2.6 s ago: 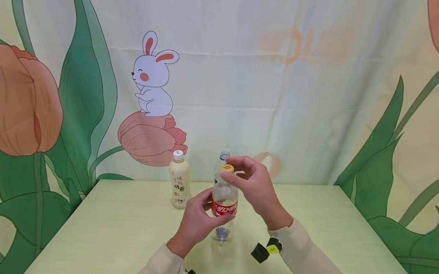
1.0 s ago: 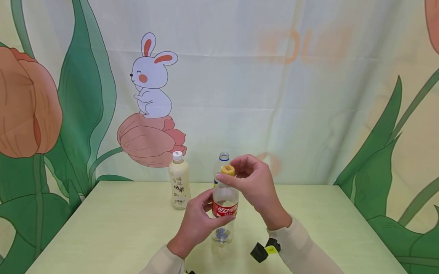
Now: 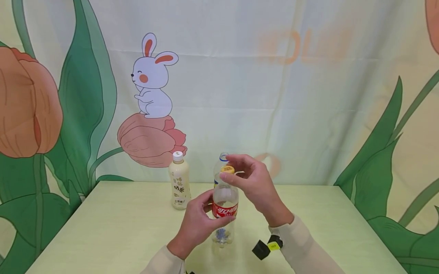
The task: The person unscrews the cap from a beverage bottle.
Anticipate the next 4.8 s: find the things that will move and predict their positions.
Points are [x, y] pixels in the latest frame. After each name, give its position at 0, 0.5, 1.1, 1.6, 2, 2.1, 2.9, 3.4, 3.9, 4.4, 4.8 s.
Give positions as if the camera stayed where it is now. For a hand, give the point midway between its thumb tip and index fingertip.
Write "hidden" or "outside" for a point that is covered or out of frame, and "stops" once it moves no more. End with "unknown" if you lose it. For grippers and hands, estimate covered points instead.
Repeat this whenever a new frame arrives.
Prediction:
clear cola bottle with red label: [225, 209] [226, 209] [227, 209] [227, 209] [228, 209] [227, 208] [240, 198] [252, 189] [258, 185] stops
yellow bottle cap: [228, 170] [229, 170] [229, 169] [231, 171] [231, 170] [232, 169] [255, 182] [258, 213] [258, 227] stops
left hand: [224, 195] [226, 195] [227, 195] [227, 195] [227, 195] [227, 195] [239, 186] [248, 180] [252, 176] stops
right hand: [218, 164] [219, 168] [219, 166] [221, 168] [220, 167] [220, 167] [243, 179] [247, 207] [247, 219] stops

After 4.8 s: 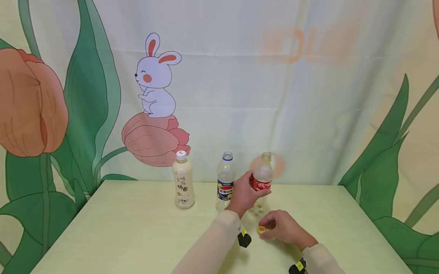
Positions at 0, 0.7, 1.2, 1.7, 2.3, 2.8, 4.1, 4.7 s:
left hand: [255, 176] [255, 176] [254, 177] [245, 184] [237, 202] [213, 202] [178, 179] [182, 175]
right hand: [250, 221] [250, 221] [251, 217] [252, 212] [246, 215] [234, 217] [193, 172] [183, 154]

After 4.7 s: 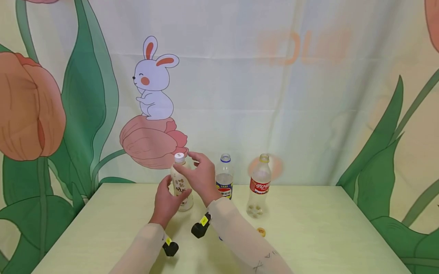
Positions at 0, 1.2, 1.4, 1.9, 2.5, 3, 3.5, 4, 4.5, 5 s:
milk tea bottle with white cap: [182, 183] [181, 184] [180, 184] [183, 189] [204, 205] [222, 214] [225, 213] [225, 213] [225, 215] [230, 224]
left hand: [180, 177] [183, 178] [182, 178] [186, 184] [205, 199] [223, 205] [226, 205] [226, 204] [226, 205] [230, 214]
right hand: [181, 156] [177, 154] [176, 154] [177, 159] [200, 172] [217, 178] [219, 178] [218, 177] [217, 177] [222, 183]

